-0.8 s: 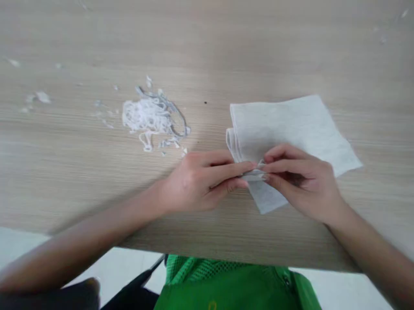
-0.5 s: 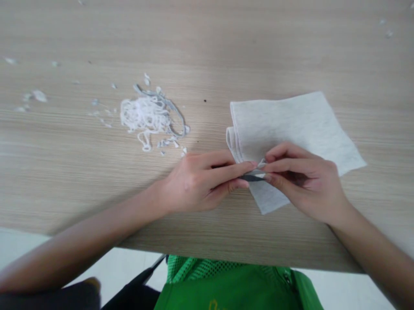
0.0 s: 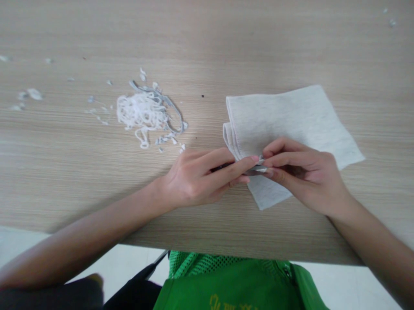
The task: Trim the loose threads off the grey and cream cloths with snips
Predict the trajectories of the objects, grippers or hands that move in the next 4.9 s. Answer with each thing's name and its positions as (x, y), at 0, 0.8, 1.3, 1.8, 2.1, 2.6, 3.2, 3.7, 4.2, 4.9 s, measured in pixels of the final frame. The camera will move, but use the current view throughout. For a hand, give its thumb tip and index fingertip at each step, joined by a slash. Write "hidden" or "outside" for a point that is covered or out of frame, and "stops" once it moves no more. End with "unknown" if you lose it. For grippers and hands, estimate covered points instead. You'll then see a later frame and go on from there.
purple-handled thread snips: (245, 172) (245, 174) (245, 171) (245, 170) (245, 171) (246, 171) (246, 173) (247, 172) (249, 172) (230, 158)
left hand: (247, 179)/(251, 161) (246, 179)/(253, 161) (246, 178)/(254, 159) (248, 179)/(253, 161) (249, 180)/(253, 162) (247, 178)/(259, 165) (246, 181)/(257, 165) (247, 180)/(257, 165) (246, 177)/(261, 168) (231, 170)/(243, 149)

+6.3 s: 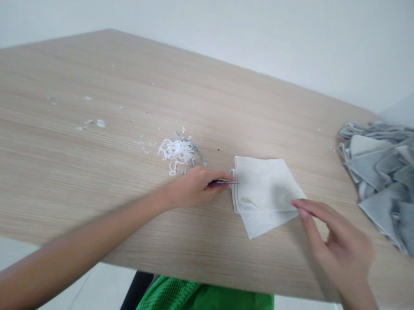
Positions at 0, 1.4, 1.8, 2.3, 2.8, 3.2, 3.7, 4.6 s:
purple-handled thread snips: (221, 183) (196, 148) (183, 134) (164, 119) (143, 106) (138, 104) (102, 91) (27, 96)
pile of white and grey thread trimmings: (179, 152) (179, 152) (188, 154) (185, 156) (173, 155) (172, 155) (168, 164) (168, 164)
left hand: (227, 187)/(236, 184) (210, 149)/(208, 147) (198, 134)/(197, 135) (176, 116)/(177, 120) (152, 101)/(160, 110) (148, 101)/(154, 108) (113, 86)/(124, 95) (54, 96)/(57, 98)
right hand: (298, 220)/(292, 207) (193, 184)/(211, 170) (176, 158)/(196, 149) (209, 141)/(220, 140) (186, 126)/(184, 123) (166, 124)/(165, 133) (151, 120)/(154, 118) (131, 117)/(134, 115)

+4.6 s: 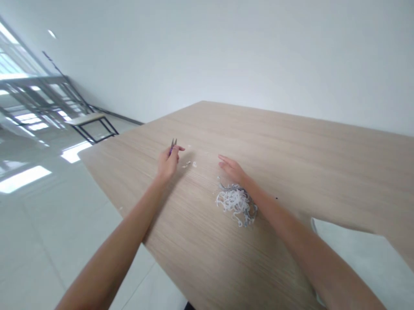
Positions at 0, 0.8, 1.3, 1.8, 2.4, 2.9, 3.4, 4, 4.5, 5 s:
purple-handled thread snips: (172, 147) (176, 144) (212, 173) (195, 144) (191, 152) (192, 127) (205, 118) (225, 170) (187, 130) (201, 120)
left hand: (183, 147)/(181, 147) (184, 139)/(185, 140) (217, 168)/(219, 168) (200, 135)/(202, 136) (195, 143)/(202, 146) (198, 121)/(197, 122) (210, 114)/(210, 115) (234, 165)/(237, 170) (197, 118)/(198, 119) (209, 115)/(209, 116)
right hand: (216, 161)/(216, 158) (193, 153)/(193, 152) (228, 161)/(222, 170) (234, 145)/(233, 144) (216, 134)/(217, 132) (221, 168)/(213, 170) (234, 177)/(225, 174) (250, 158)/(242, 156) (246, 158)/(240, 159) (247, 161)/(243, 160)

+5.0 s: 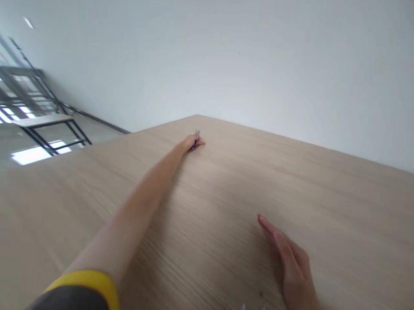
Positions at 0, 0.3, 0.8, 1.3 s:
purple-handled thread snips: (195, 141) (209, 165) (244, 302) outside
left hand: (207, 136)/(207, 137) (223, 159)/(224, 159) (270, 295)/(272, 281) (235, 292)/(240, 277)
right hand: (276, 235)/(261, 222) (275, 232)/(261, 220) (271, 218)/(266, 210) outside

